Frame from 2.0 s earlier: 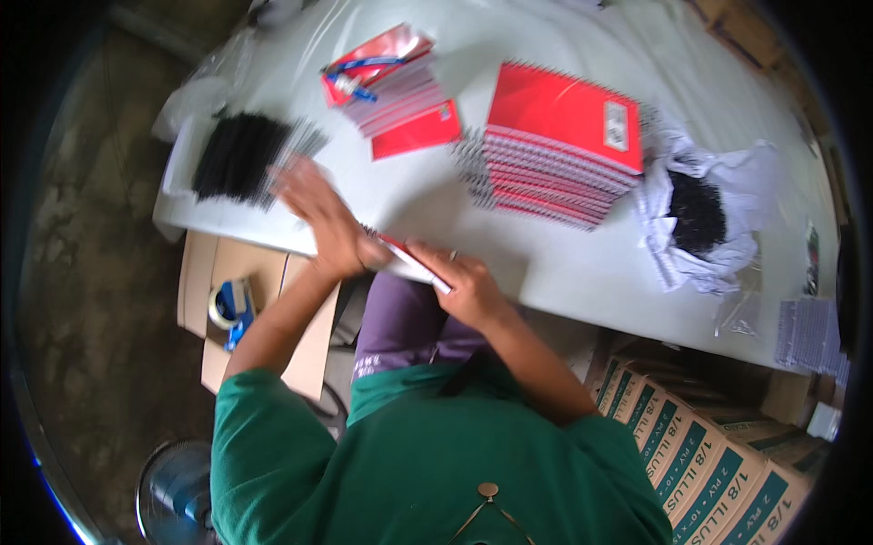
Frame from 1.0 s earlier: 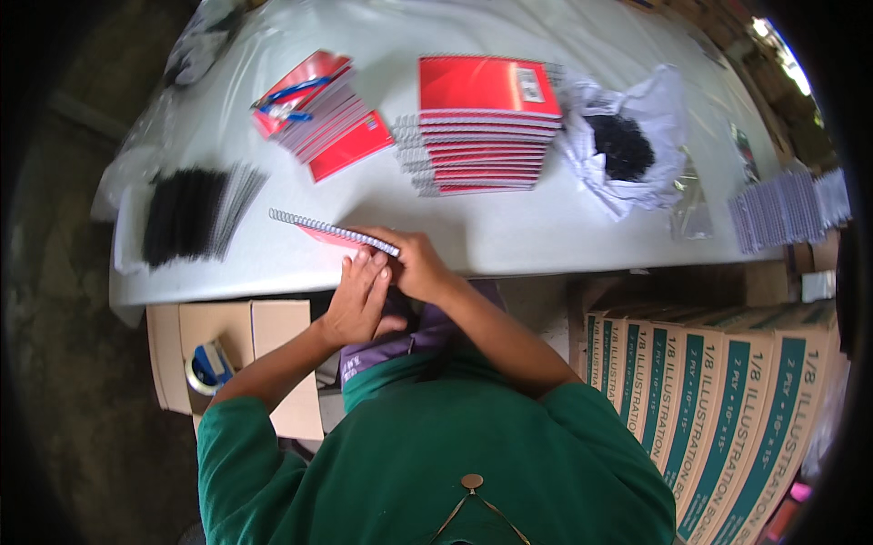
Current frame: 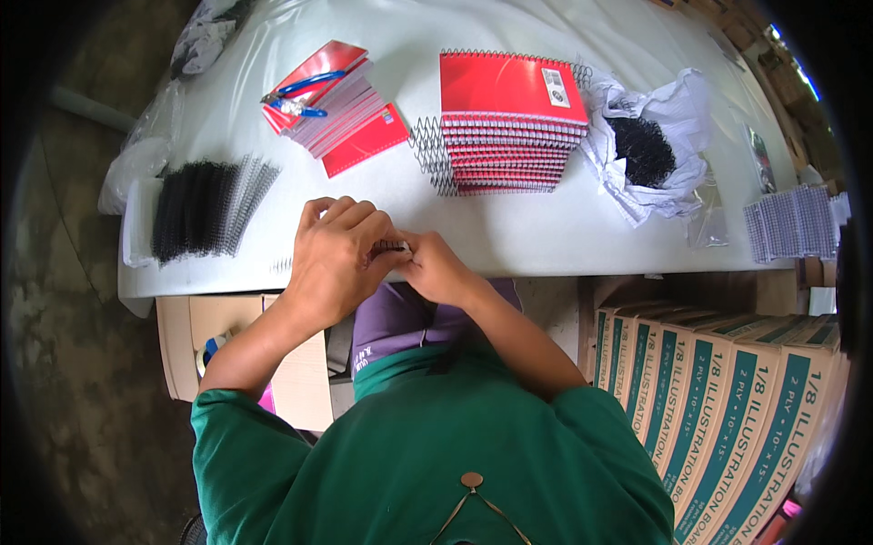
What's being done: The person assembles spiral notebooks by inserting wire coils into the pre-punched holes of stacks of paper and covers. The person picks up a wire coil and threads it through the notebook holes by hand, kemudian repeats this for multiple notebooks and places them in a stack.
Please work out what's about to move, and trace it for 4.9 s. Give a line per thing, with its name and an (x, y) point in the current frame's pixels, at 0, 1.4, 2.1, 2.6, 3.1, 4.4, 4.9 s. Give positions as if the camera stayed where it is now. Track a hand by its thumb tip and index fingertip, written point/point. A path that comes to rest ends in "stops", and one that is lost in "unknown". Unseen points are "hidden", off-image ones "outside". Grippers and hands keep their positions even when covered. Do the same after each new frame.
red notebook: (385, 251) (510, 85) stops
red notebook: (366, 140) (377, 243) (395, 211) (402, 204) (401, 205) (386, 273) (379, 266)
black wire coil: (371, 251) (515, 54) stops
black wire coil: hidden hidden (249, 178) (250, 174) (329, 193) (317, 249) (318, 240)
left hand: (387, 263)/(392, 235) (415, 298)/(411, 244) (260, 189)/(248, 184) (249, 178)/(239, 170) (324, 197)/(324, 205) (399, 340)/(364, 271) (406, 318)/(355, 244)
right hand: (386, 256)/(373, 238) (445, 264)/(447, 233) (403, 220)/(391, 199) (409, 211)/(399, 188) (411, 212)/(398, 191) (394, 276)/(374, 249) (377, 273)/(364, 230)

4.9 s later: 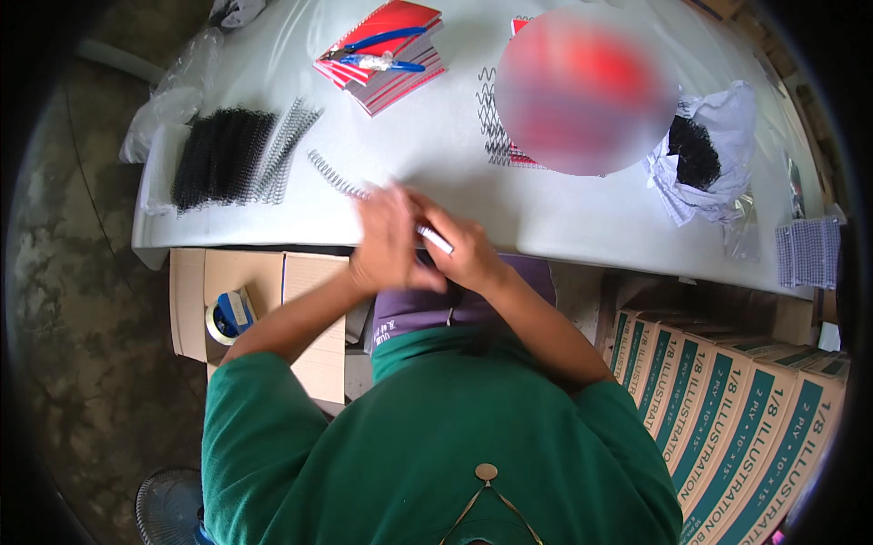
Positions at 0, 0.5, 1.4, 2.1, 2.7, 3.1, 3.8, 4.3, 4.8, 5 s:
blue-handled pliers: (368, 53) (368, 53) (368, 53) (382, 50) (384, 35) (369, 13) (375, 24) (379, 29) (371, 31) (364, 34)
red notebook: (420, 229) (398, 210) outside (584, 50) stops
red notebook: (381, 38) (381, 38) (381, 38) (381, 38) (385, 30) (392, 35) (400, 52) (413, 68) (455, 110) (442, 129)
red notebook: hidden hidden hidden hidden hidden (368, 45) (375, 59) (383, 74) (402, 110) (402, 110)
black wire coil: (357, 193) (361, 190) outside (588, 23) stops
left hand: (442, 289)/(399, 201) (447, 244)/(445, 206) (547, 29)/outside (362, 81)/(361, 44) (340, 60)/(347, 45) (338, 34)/(343, 29) (341, 40)/(338, 42) (344, 44)/(344, 37) (346, 48)/(339, 37) (368, 103)/(364, 98)
right hand: (418, 235)/(412, 185) (415, 227)/(428, 160) (680, 100)/(697, 83) (564, 156)/(580, 128) (386, 47)/(400, 58) (392, 48)/(397, 51) (406, 68)/(407, 68) (425, 89)/(424, 89) (442, 122)/(434, 121) (440, 145)/(430, 147)

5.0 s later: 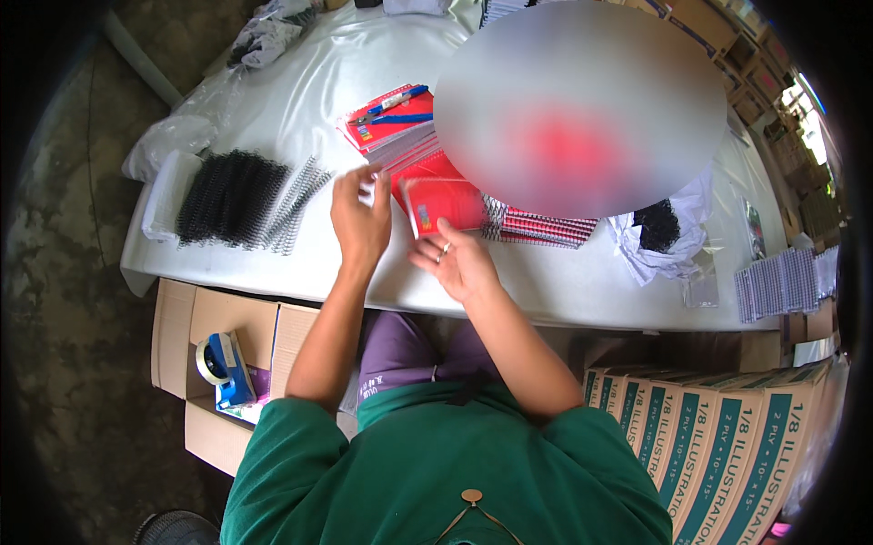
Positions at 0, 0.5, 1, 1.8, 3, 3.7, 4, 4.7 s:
red notebook: (445, 206) (395, 262) (423, 261) (423, 262) (413, 298) (401, 286) (394, 272) (418, 287)
black wire coil: hidden hidden (309, 181) (359, 236) (346, 260) (356, 260) (370, 253) (380, 282)
left hand: (385, 175)/(379, 170) (352, 268)/(350, 255) (313, 188)/(300, 177) (358, 243)/(352, 250) (400, 322)/(358, 263) (427, 356)/(406, 281) (443, 325)/(435, 273) (437, 300)/(442, 280)
right hand: (439, 219)/(429, 220) (414, 255)/(429, 218) (434, 267)/(423, 244) (436, 272)/(434, 255) (422, 303)/(405, 280) (413, 299)/(415, 246) (415, 289)/(429, 235) (420, 291)/(430, 237)

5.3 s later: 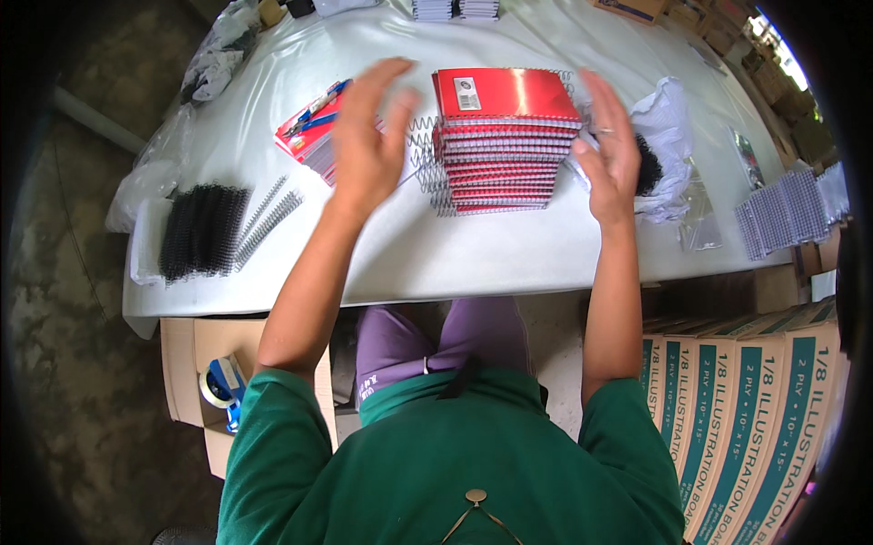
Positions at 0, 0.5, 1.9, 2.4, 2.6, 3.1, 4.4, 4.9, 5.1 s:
red notebook: (399, 158) (418, 145) (397, 287) (396, 242) (398, 244) (397, 236) (386, 300) (379, 290) (351, 270)
black wire coil: hidden hidden hidden (265, 218) (246, 203) (331, 223) (332, 283) (344, 274) (342, 261)
black wire coil: hidden hidden hidden hidden (267, 203) (331, 214) stops
left hand: (431, 108)/(420, 78) (444, 116)/(445, 109) (350, 286)/(337, 252) (286, 211)/(272, 200) (256, 196)/(251, 194) (328, 216)/(332, 235) (393, 332)/(360, 275) (426, 352)/(404, 288) (426, 322)/(411, 264)
right hand: (578, 135)/(584, 90) (452, 266)/(444, 246) (415, 299)/(405, 277) (408, 251)/(392, 228) (410, 248)/(394, 227) (414, 242)/(398, 222) (399, 299)/(374, 275) (388, 294)/(386, 233) (389, 290)/(396, 223)

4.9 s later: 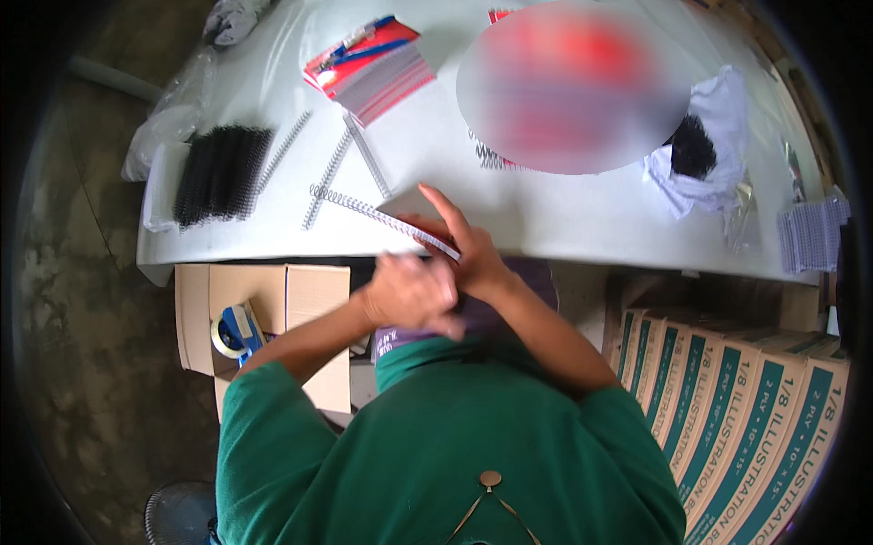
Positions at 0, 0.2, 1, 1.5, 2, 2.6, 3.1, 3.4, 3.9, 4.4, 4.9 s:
red notebook: (413, 234) (382, 211) (460, 208) (633, 48) (564, 32) (573, 37) stops
red notebook: (362, 54) (362, 54) (362, 54) (362, 54) (362, 54) (363, 45) (394, 167) (423, 181) (432, 188) (431, 193) (424, 207)
black wire coil: (375, 214) (374, 199) (451, 183) (637, 27) (575, 7) stops
black wire coil: (327, 178) (327, 178) (327, 178) (327, 178) (327, 178) (327, 178) (327, 159) (327, 153) (350, 172) (357, 172) (360, 187)
left hand: (457, 307)/(441, 234) (462, 275)/(451, 209) (460, 186)/(437, 115) (636, 76)/(618, 31) (513, 23)/(498, 36) (350, 78)/(340, 61) (347, 155)/(348, 143) (321, 156)/(308, 151) (347, 174)/(360, 199) (358, 173)/(353, 188) (394, 209)/(364, 146)
right hand: (422, 240)/(427, 171) (423, 235)/(438, 163) (474, 203)/(503, 138) (681, 77)/(642, 56) (631, 38)/(635, 52) (576, 160)/(579, 169) (447, 140)/(402, 154) (437, 187)/(422, 164) (448, 196)/(435, 164) (449, 203)/(432, 182) (439, 219)/(422, 191)

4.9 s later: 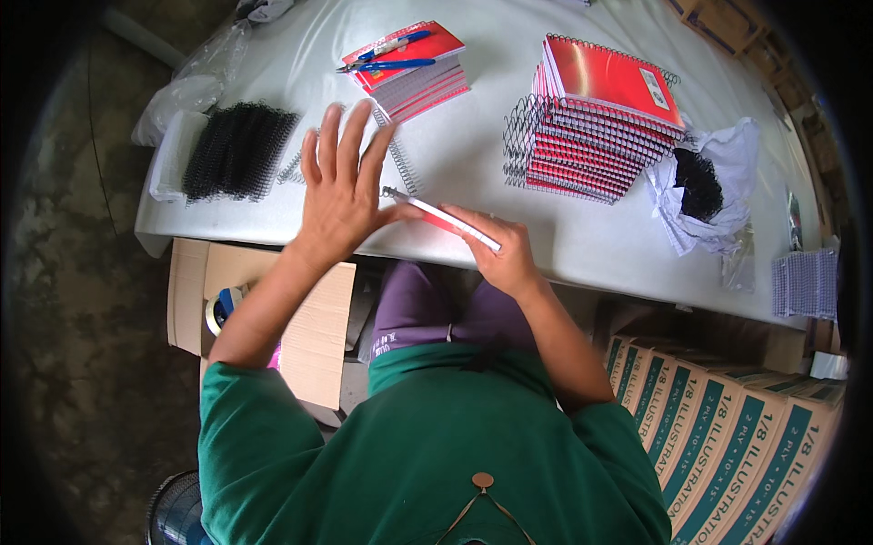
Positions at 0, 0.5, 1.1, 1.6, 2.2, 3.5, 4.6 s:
blue-handled pliers: (386, 56) (386, 56) (386, 56) (386, 56) (386, 56) (404, 131) (390, 47)
red notebook: (445, 221) (437, 261) (421, 255) (446, 233) (486, 227) (618, 84) (618, 84)
red notebook: (404, 53) (404, 53) (404, 53) (404, 53) (404, 53) (416, 176) (482, 206)
black wire coil: (387, 192) (356, 230) (386, 231) (384, 214) (481, 205) (622, 58) (622, 58)
black wire coil: (400, 161) (400, 161) (400, 161) (400, 161) hidden hidden (414, 181)
left hand: (415, 218)/(395, 153) (428, 325)/(412, 256) (447, 301)/(420, 230) (456, 254)/(467, 218) (506, 210)/(511, 171) (386, 142)/(394, 121) (406, 177)/(399, 197)
right hand: (457, 234)/(446, 205) (442, 258)/(424, 238) (427, 259)/(418, 214) (438, 242)/(453, 182) (498, 226)/(527, 169) (453, 154)/(421, 148) (497, 218)/(489, 191)

